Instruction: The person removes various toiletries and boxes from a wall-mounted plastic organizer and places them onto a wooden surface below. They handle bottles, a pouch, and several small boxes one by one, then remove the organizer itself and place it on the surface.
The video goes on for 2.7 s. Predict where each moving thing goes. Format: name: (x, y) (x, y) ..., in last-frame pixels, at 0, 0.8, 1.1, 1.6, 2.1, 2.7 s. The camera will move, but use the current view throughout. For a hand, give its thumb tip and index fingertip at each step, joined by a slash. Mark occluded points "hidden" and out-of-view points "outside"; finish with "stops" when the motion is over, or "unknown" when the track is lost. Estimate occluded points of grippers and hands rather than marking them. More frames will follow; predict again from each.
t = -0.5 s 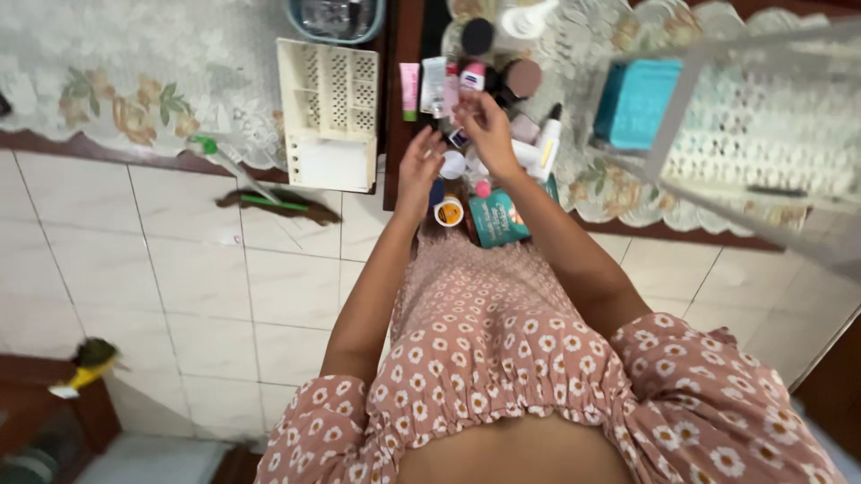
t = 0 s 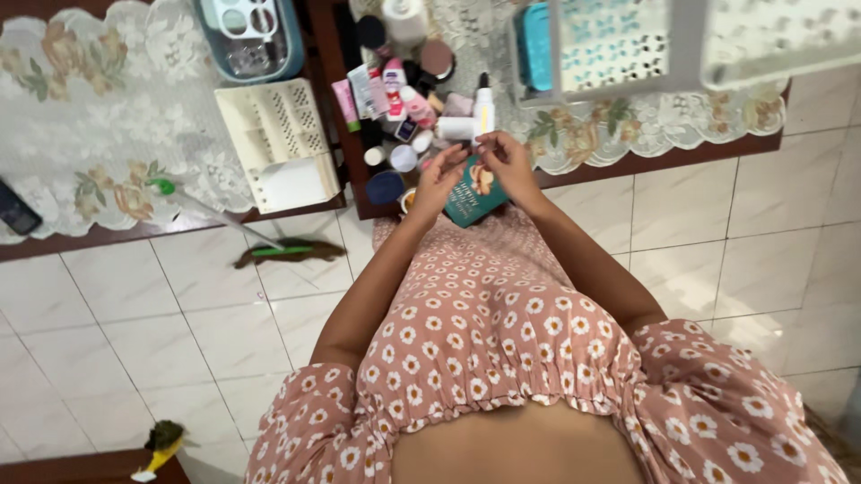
left hand: (461, 171)/(460, 146) (563, 139)/(561, 127) (549, 113)/(544, 101) (540, 108)/(531, 95) (566, 107)/(564, 85) (605, 61)/(603, 39)
right hand: (483, 151)/(479, 142) (632, 124)/(628, 118) (641, 99)/(635, 95) (602, 94)/(603, 87) (595, 88)/(603, 61) (596, 81)/(599, 67)

